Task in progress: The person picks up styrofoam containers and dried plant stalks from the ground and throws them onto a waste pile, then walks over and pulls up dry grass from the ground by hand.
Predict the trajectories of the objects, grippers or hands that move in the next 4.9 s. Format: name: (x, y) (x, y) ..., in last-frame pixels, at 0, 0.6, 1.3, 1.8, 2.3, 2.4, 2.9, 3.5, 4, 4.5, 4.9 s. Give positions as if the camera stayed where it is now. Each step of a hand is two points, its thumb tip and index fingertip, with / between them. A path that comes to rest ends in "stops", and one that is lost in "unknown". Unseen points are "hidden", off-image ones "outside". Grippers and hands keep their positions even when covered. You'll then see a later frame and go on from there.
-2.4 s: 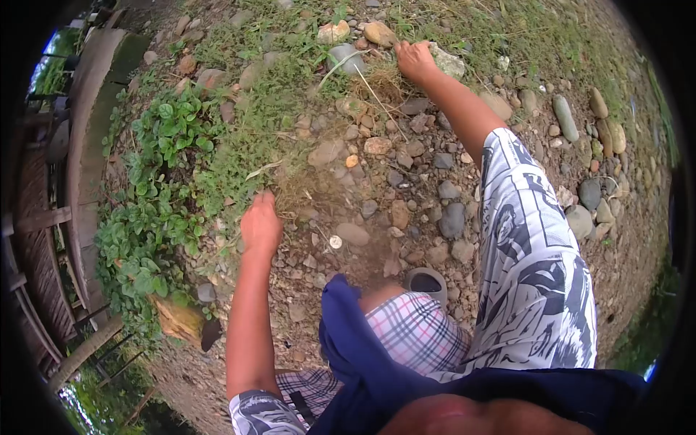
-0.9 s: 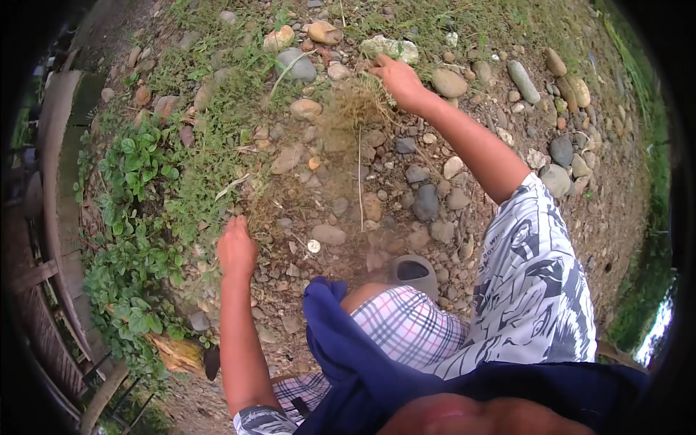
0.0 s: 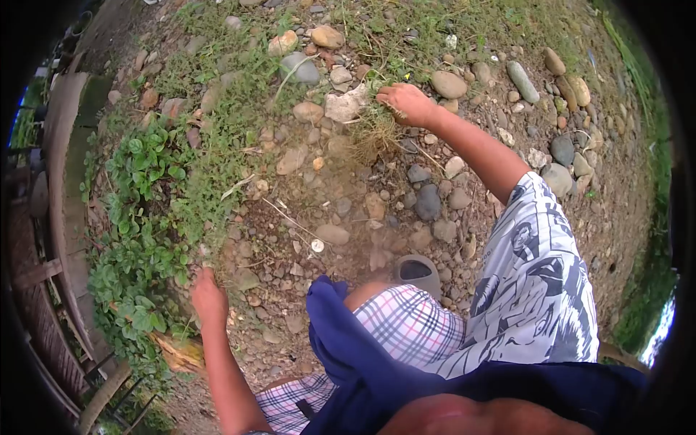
bunch of dry grass with roots: (377, 126) (357, 61) (373, 56) (420, 207) (381, 95) (378, 86) (379, 81) (400, 142) (390, 63) (387, 90) (377, 61)
wispy bunch of green-brown weeds: (231, 261) (239, 250) (234, 256) (235, 258) (237, 261) (235, 268) (219, 287) (219, 284) (206, 298) (203, 290) (207, 294)
left hand: (212, 287)/(209, 272) (224, 278)/(221, 264) (221, 282)/(215, 267) (218, 283)/(214, 267) (222, 287)/(217, 272) (219, 292)/(214, 279) (203, 309)/(200, 296) (203, 305)/(195, 290) (197, 321)/(188, 307) (196, 311)/(188, 298) (200, 312)/(192, 299)
right hand: (396, 105)/(383, 98) (391, 50)/(396, 44) (401, 48)/(403, 47) (444, 182)/(439, 179) (394, 66)/(376, 61) (386, 55)/(372, 52) (386, 53)/(389, 56) (417, 107)/(414, 104) (409, 45)/(411, 46) (404, 74)/(398, 70) (385, 37)/(377, 23)

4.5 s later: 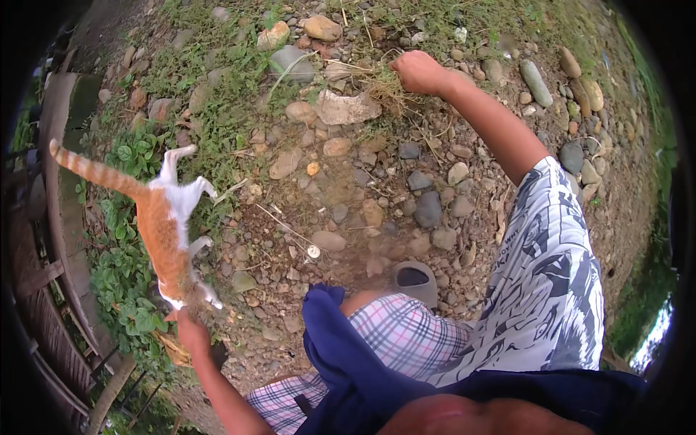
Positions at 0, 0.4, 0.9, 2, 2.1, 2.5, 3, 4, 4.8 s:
bunch of dry grass with roots: (386, 89) (376, 55) (379, 46) (407, 131) (400, 103) (386, 45) (389, 43) (403, 49) (416, 190)
wispy bunch of green-brown weeds: (200, 298) (205, 301) (207, 300) (211, 289) (213, 288) (212, 298) (207, 294) (208, 293) (202, 288)
left hand: (195, 320)/(187, 307) (199, 319)/(191, 307) (201, 318)/(194, 305) (204, 311)/(195, 298) (205, 309)/(196, 296) (200, 317)/(194, 305) (198, 313)/(189, 301) (199, 311)/(190, 297) (195, 308)/(186, 293)
right hand: (405, 72)/(398, 67) (385, 29)/(376, 14) (392, 22)/(383, 6) (420, 98)/(417, 97) (417, 80)/(415, 79) (412, 21)/(413, 16) (417, 32)/(419, 35) (432, 48)/(434, 46) (425, 155)/(418, 151)

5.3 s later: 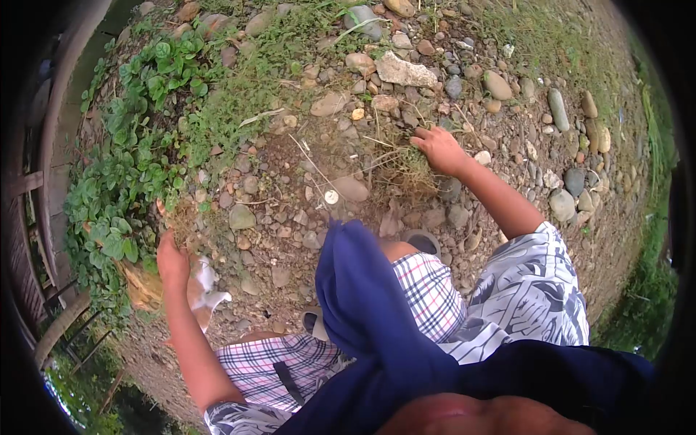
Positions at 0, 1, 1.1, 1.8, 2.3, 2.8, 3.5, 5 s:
bunch of dry grass with roots: (405, 172) (367, 156) (369, 155) (380, 135) stops
wispy bunch of green-brown weeds: (189, 222) (198, 230) (222, 224) (291, 143) (265, 129) (265, 164) (259, 132) (229, 135)
left hand: (177, 249)/(171, 229) (190, 248)/(187, 234) (207, 240)/(208, 229) (270, 134)/(272, 122) (245, 127)/(243, 126) (251, 162)/(252, 158) (242, 123)/(238, 121) (220, 136)/(219, 137)
right hand: (430, 150)/(416, 143) (393, 136)/(394, 133) (395, 135)/(394, 133) (400, 118)/(392, 109) (398, 115)/(393, 109) (397, 113)/(391, 108) (397, 114)/(394, 113) (397, 112)/(390, 106)

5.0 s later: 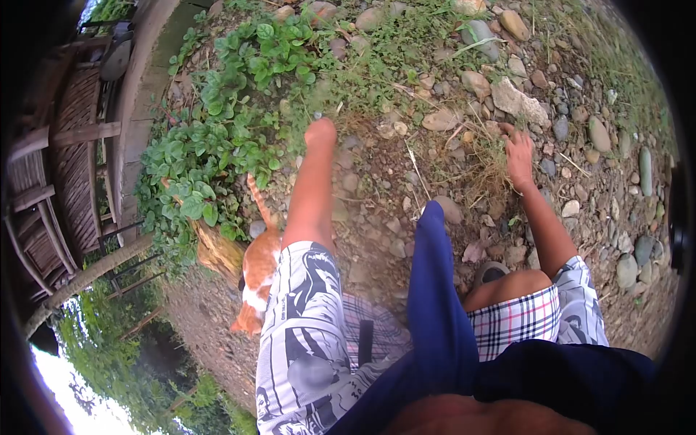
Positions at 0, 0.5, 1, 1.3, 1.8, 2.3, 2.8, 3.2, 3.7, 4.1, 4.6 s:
bunch of dry grass with roots: (487, 159) (489, 165) (488, 163) (487, 160) (481, 170) (442, 89) (443, 91) (426, 88) (436, 65) (437, 74) (501, 139)
wispy bunch of green-brown weeds: (335, 126) (340, 173) (336, 147) (342, 149) (317, 213) (295, 249) (283, 241) (274, 245) (264, 263) (267, 249) (341, 196)
left hand: (326, 126)/(325, 126) (361, 190)/(362, 186) (330, 157)/(325, 155) (332, 160)/(331, 160) (292, 230)/(294, 227) (269, 267)/(271, 256) (260, 267)/(258, 252) (253, 270)/(251, 256) (249, 283)/(244, 270) (249, 276)/(247, 260) (304, 197)/(313, 186)
right hand: (510, 144)/(504, 135) (509, 145)/(504, 137) (508, 142)/(504, 135) (508, 144)/(503, 135) (503, 154)/(497, 144) (458, 58)/(460, 55) (463, 67)/(464, 68) (433, 64)/(431, 63) (448, 33)/(450, 31) (454, 51)/(457, 54) (527, 134)/(525, 130)

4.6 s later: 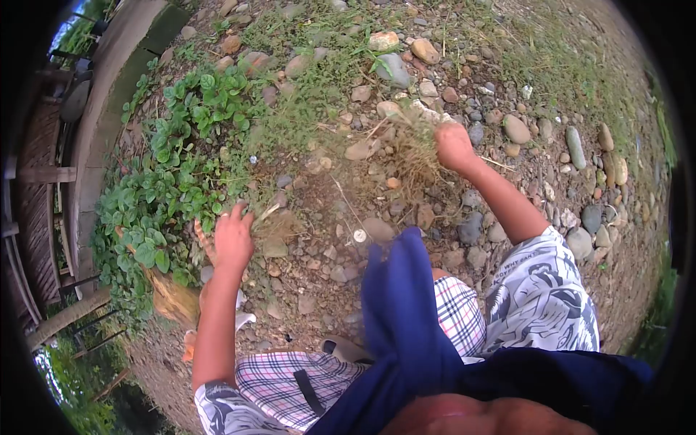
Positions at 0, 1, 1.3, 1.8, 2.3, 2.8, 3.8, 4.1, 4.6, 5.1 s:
bunch of dry grass with roots: (415, 154) (422, 123) stops
wispy bunch of green-brown weeds: (274, 226) (329, 102) (346, 118) (350, 121) (336, 117) (327, 100) (315, 100) (316, 103) (327, 134) (364, 154)
left hand: (242, 230)/(249, 220) (311, 92)/(307, 98) (331, 114)/(329, 116) (330, 108)/(328, 100) (321, 108)/(318, 114) (315, 80)/(313, 79) (313, 116)/(292, 108) (313, 125)/(298, 122) (313, 142)/(313, 140) (340, 142)/(343, 131)
right hand: (439, 144)/(437, 141) (448, 119)/(445, 105) stops

